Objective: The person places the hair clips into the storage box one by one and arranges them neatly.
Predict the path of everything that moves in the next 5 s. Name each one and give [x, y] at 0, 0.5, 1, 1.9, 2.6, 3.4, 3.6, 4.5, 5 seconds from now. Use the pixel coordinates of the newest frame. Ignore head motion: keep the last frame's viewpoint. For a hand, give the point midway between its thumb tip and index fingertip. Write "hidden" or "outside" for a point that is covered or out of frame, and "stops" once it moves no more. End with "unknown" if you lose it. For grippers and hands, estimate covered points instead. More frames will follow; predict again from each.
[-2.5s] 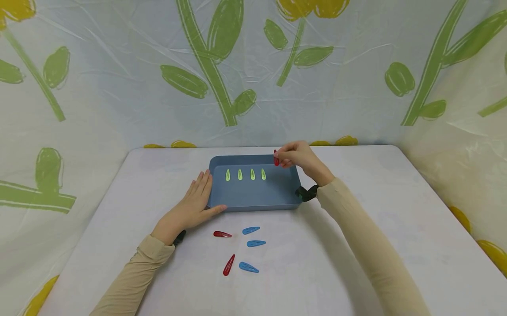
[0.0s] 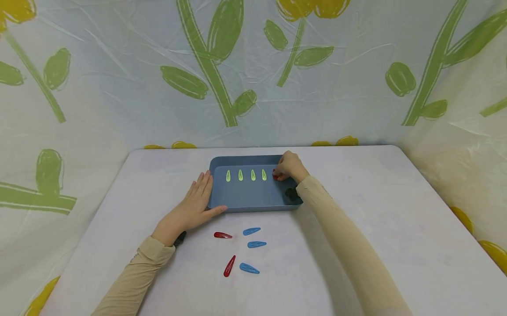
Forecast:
right hand: [277, 173] [277, 174] [276, 173] [265, 170] [248, 191] [249, 225] [250, 228] [250, 235] [247, 236]

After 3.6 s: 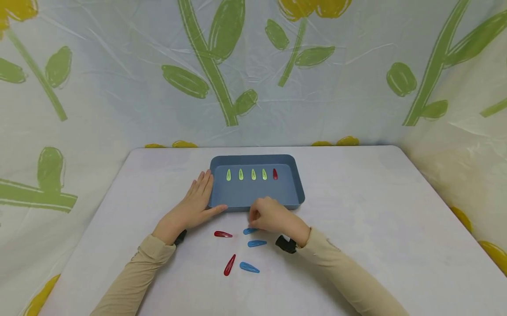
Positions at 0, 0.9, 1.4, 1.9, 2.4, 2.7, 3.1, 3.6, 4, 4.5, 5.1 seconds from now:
blue hair clip: [250, 231] [248, 232] [243, 232] [242, 227] [245, 219] [245, 217] [246, 212] [244, 202] [243, 188] [236, 178] [231, 174]
right hand: [250, 227] [250, 235] [248, 235] [247, 229] [245, 225] [247, 223] [245, 218] [241, 206] [240, 192] [235, 179] [231, 174]

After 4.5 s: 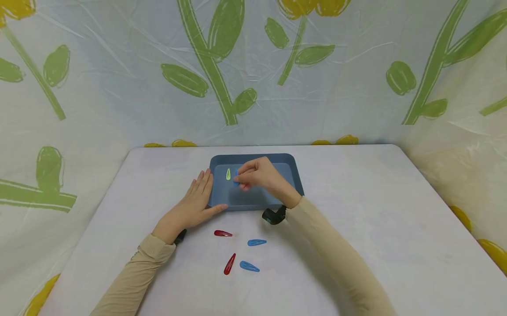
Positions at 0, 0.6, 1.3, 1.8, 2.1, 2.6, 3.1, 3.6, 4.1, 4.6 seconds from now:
blue hair clip: [236, 177] [231, 173] [228, 185] [227, 188] stops
right hand: [235, 178] [230, 173] [228, 182] [228, 187] [229, 189] [228, 191] [229, 189] [228, 177] [234, 175] [246, 188]

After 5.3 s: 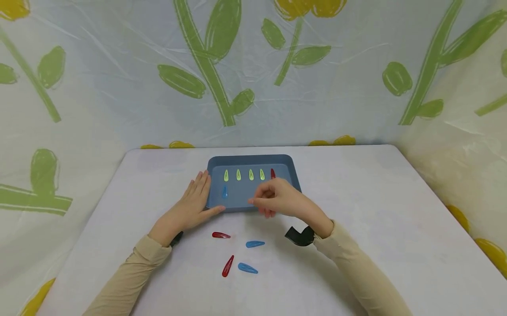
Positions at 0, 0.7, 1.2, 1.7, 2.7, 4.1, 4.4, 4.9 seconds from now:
blue hair clip: [254, 244] [254, 244] [254, 244] [254, 244] [253, 244] [250, 232] [249, 229] [252, 223]
right hand: [254, 208] [257, 231] [258, 239] [256, 242] [259, 247] [255, 234] [254, 233] [254, 230]

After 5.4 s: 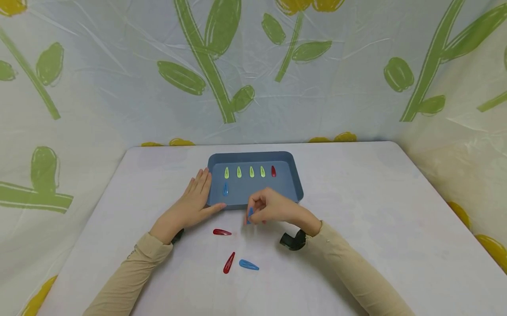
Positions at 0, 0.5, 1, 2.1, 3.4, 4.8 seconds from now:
blue hair clip: [250, 215] [247, 207] [246, 192] [242, 174] [240, 183] [240, 189]
right hand: [254, 220] [249, 210] [245, 193] [241, 175] [239, 180] [241, 187]

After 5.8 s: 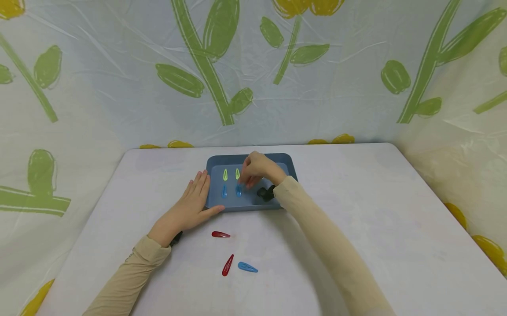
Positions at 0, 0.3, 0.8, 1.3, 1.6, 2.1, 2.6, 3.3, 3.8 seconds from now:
right hand: [243, 180] [243, 178] [240, 193] [238, 214] [237, 228] [231, 255] [226, 267] [228, 268] [229, 271]

